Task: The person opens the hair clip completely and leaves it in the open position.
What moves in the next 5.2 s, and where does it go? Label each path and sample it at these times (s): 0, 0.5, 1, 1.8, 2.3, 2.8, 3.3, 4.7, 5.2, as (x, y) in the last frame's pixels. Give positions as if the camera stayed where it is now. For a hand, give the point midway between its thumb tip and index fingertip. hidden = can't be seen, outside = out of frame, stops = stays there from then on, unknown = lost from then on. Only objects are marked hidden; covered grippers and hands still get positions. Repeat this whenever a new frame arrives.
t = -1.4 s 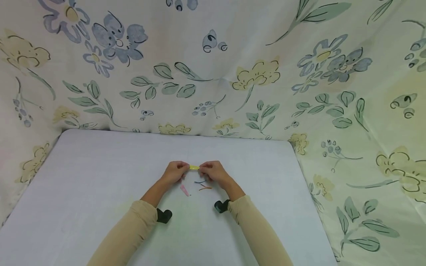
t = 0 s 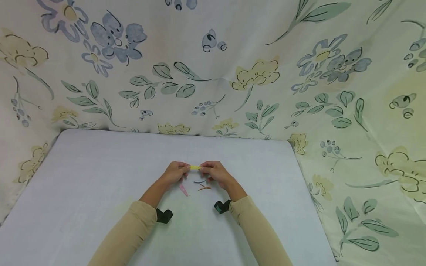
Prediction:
pink hair clip: (184, 190) (184, 190) (184, 190) (184, 190) (184, 190) (184, 191) (184, 192) (188, 182) (188, 182)
left hand: (189, 168) (187, 168) (186, 170) (180, 180) (178, 187) (179, 187) (179, 188) (183, 182) (183, 181)
right hand: (199, 170) (198, 169) (199, 167) (196, 184) (189, 199) (187, 200) (187, 199) (191, 188) (191, 186)

